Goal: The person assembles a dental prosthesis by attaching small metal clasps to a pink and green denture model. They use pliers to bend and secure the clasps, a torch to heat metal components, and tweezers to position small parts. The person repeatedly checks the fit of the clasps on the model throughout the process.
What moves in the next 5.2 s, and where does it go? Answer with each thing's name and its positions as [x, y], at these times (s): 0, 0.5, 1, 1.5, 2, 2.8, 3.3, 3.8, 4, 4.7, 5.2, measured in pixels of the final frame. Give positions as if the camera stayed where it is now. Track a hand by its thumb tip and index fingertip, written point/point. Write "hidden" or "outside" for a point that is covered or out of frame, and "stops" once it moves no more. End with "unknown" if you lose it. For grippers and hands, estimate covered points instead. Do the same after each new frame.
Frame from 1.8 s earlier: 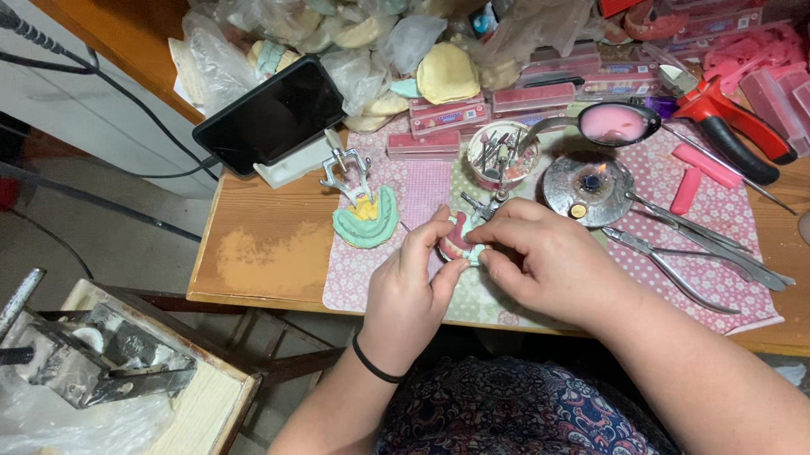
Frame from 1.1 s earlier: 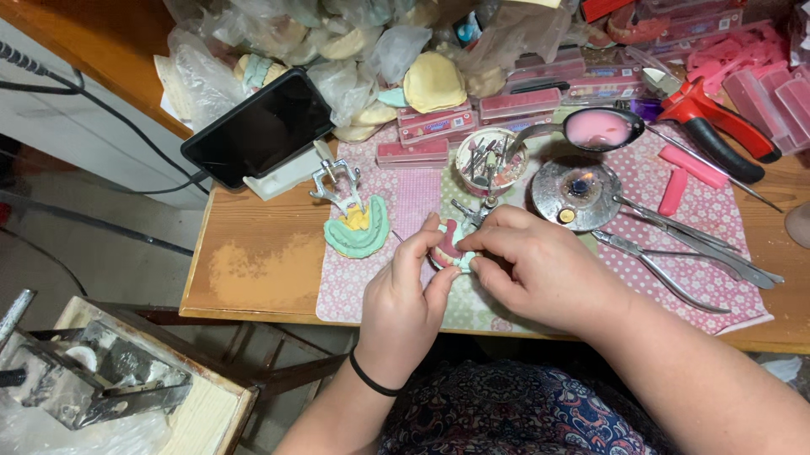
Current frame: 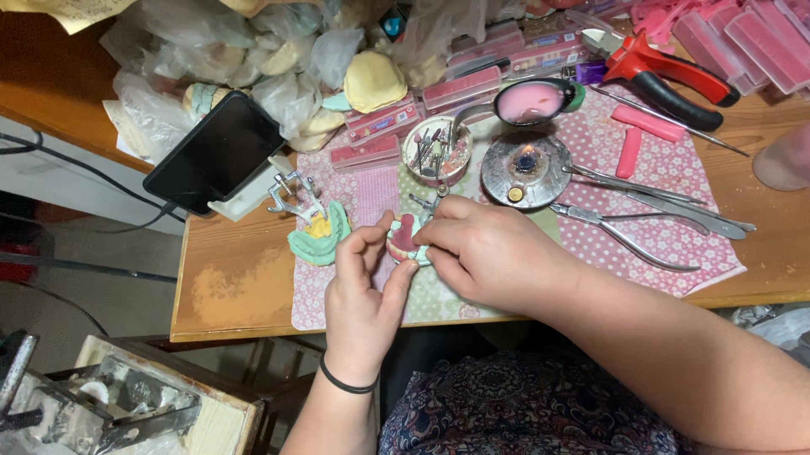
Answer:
steel bending pliers: [616, 229] [616, 229] [616, 229] [616, 229] [592, 219] [587, 228] [570, 232] [553, 278] [540, 285] stops
small metal wire clasp: [416, 245] [417, 245] hidden hidden hidden [534, 273] [538, 274] [501, 262] [512, 273] [501, 273] [503, 284]
left hand: [415, 264]/[383, 235] [415, 266]/[383, 235] [416, 268]/[384, 237] [481, 314]/[481, 300] [534, 277]/[522, 270] [522, 307]/[515, 289] [534, 277]/[527, 268] [494, 265]/[487, 265] [502, 275]/[498, 273] [500, 276]/[497, 276] [506, 278]/[493, 287]
right hand: [429, 252]/[425, 247] [430, 254]/[425, 246] [420, 256]/[421, 254] [470, 290]/[471, 304] [613, 249]/[630, 248] [544, 284]/[536, 257] [539, 278]/[543, 276] [553, 330]/[535, 332] [565, 352]/[496, 313] [559, 330]/[527, 338] [561, 341]/[519, 338]

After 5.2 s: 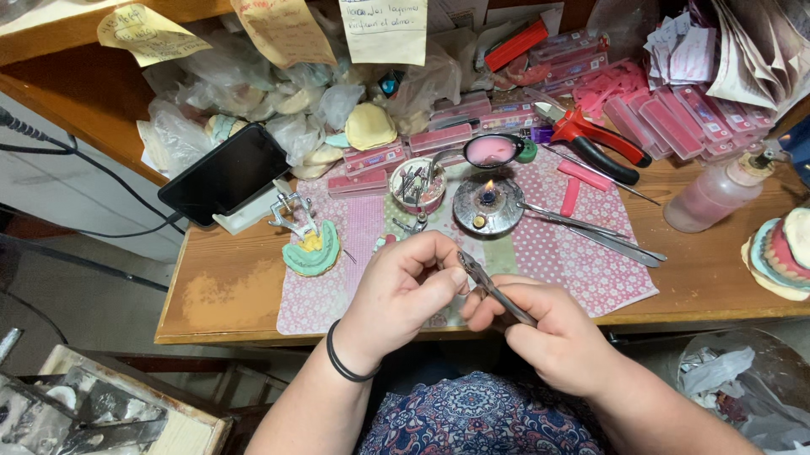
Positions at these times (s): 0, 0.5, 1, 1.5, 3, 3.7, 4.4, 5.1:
steel bending pliers: [494, 291] [494, 292] [494, 288] [494, 292] [581, 258] stops
small metal wire clasp: [464, 283] [468, 286] [459, 263] [456, 268] [454, 247] [414, 236] [399, 261] [391, 264]
pink and green denture model: [386, 241] [386, 241] [386, 241] [386, 241] [386, 241] [386, 241] [386, 241] [380, 260]
left hand: [466, 273]/[456, 282] [464, 275]/[457, 283] [462, 276]/[458, 282] [457, 281]/[444, 293] [454, 249]/[454, 261] [412, 238]/[409, 235] [340, 250]/[334, 247] [391, 281]/[377, 241]
right hand: [511, 335]/[477, 331] [513, 339]/[483, 340] [513, 318]/[487, 329] [521, 314]/[494, 327] [455, 254]/[457, 248] [426, 245]/[414, 243] [400, 257]/[410, 255] [397, 267]/[404, 267]

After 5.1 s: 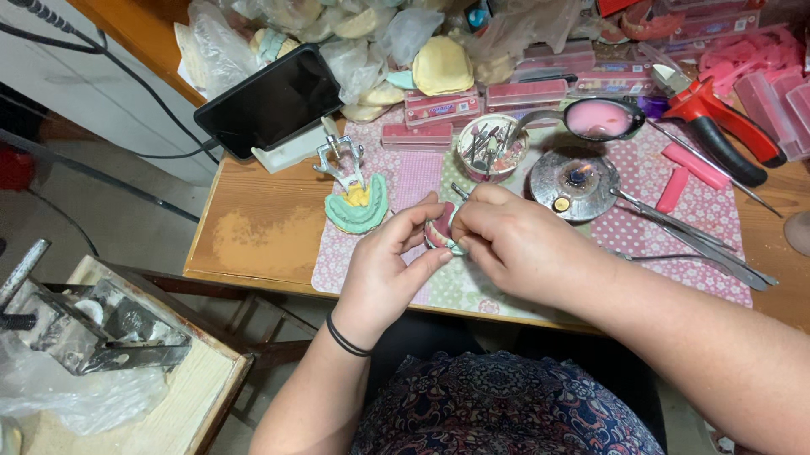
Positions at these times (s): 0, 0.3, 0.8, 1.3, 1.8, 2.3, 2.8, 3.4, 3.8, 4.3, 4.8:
right hand: [460, 241]/[468, 242] [462, 240]/[466, 240] [471, 231]/[472, 234] [472, 243]/[466, 239] [472, 247]/[467, 236] stops

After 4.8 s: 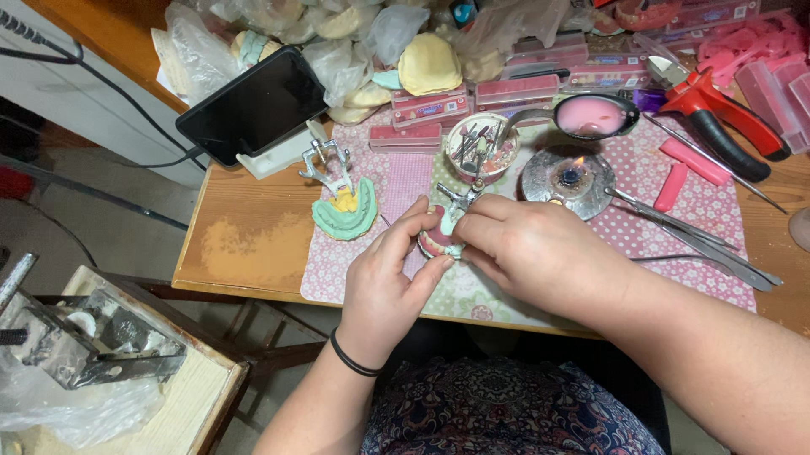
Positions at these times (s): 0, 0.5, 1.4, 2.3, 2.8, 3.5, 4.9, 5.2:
red and black wire cutters: [713, 112] [713, 112] [713, 112] [713, 112] [713, 112] [677, 67] [557, 271] [560, 269]
left hand: [450, 258]/[436, 219] [451, 258]/[435, 220] [451, 262]/[440, 220] [451, 260]/[438, 217] [446, 255]/[426, 206] [488, 232]/[489, 240] [510, 245]/[516, 243] [514, 245]/[517, 247]
right hand: [466, 255]/[465, 244] [466, 250]/[471, 247] [459, 249]/[464, 246] [461, 259]/[460, 237] [474, 254]/[480, 235] [669, 130]/[669, 129] [557, 340]/[523, 311] [559, 338]/[526, 308]

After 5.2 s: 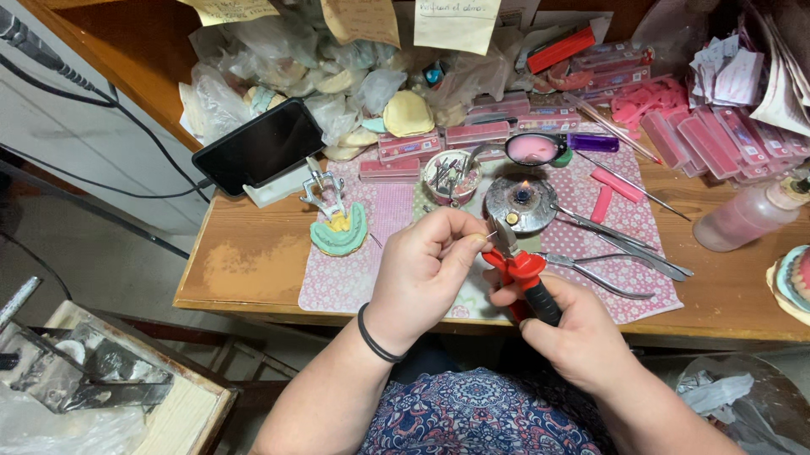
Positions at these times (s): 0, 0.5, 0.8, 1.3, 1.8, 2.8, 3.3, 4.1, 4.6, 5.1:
red and black wire cutters: [523, 273] [520, 271] [521, 269] [521, 269] [519, 271] [521, 273] [521, 272] [524, 275] [533, 268] [583, 234]
small metal wire clasp: [490, 235] [488, 235] [487, 238] [486, 239] [486, 240] [489, 241] [488, 241] [493, 241] [502, 241] [501, 254]
right hand: [524, 327]/[496, 304] [525, 318]/[502, 305] [530, 317]/[506, 306] [526, 323]/[499, 306] [527, 321]/[499, 305] [531, 322]/[505, 310] [532, 321]/[508, 308] [533, 323]/[511, 311] [520, 311]/[507, 280] [559, 262]/[564, 237]

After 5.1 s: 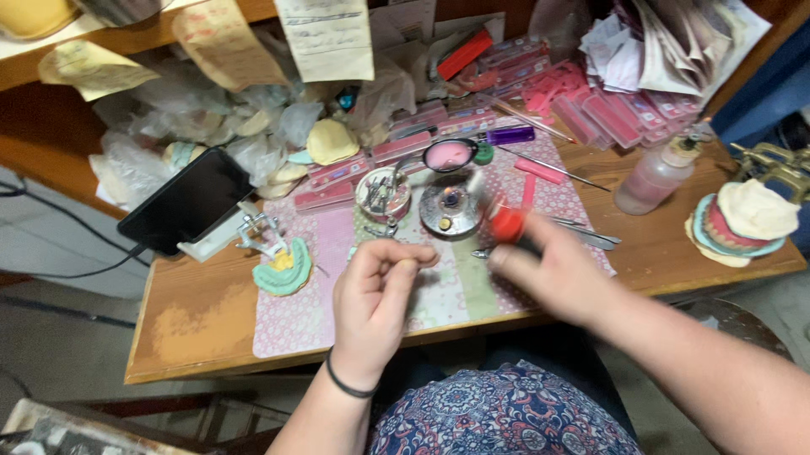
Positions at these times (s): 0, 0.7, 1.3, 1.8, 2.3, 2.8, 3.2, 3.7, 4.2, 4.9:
steel bending pliers: [481, 254] [481, 254] [530, 229] [424, 292] [424, 296] [425, 298] [431, 302] [431, 301] [441, 299] [453, 310]
red and black wire cutters: [506, 225] [539, 150] stops
small metal wire clasp: [424, 263] [416, 269] [410, 268] [410, 283] [414, 289] [415, 290] [422, 293] [426, 288] [423, 286] [442, 309]
left hand: [407, 259]/[412, 258] [409, 279]/[408, 278] [404, 278]/[399, 274] [393, 288]/[396, 290] [398, 290]/[401, 294] [400, 292]/[403, 296] [427, 311]/[410, 290] [421, 299]/[415, 287] [419, 290]/[425, 277] [435, 311]/[441, 308]
right hand: [489, 256]/[492, 231] [531, 240]/[558, 237] [558, 258]/[554, 270] [436, 305]/[406, 302] [438, 306]/[414, 307] [439, 308]/[413, 316] [446, 306]/[441, 324] [448, 301]/[431, 317] [460, 312]/[443, 332] [458, 328]/[491, 353]

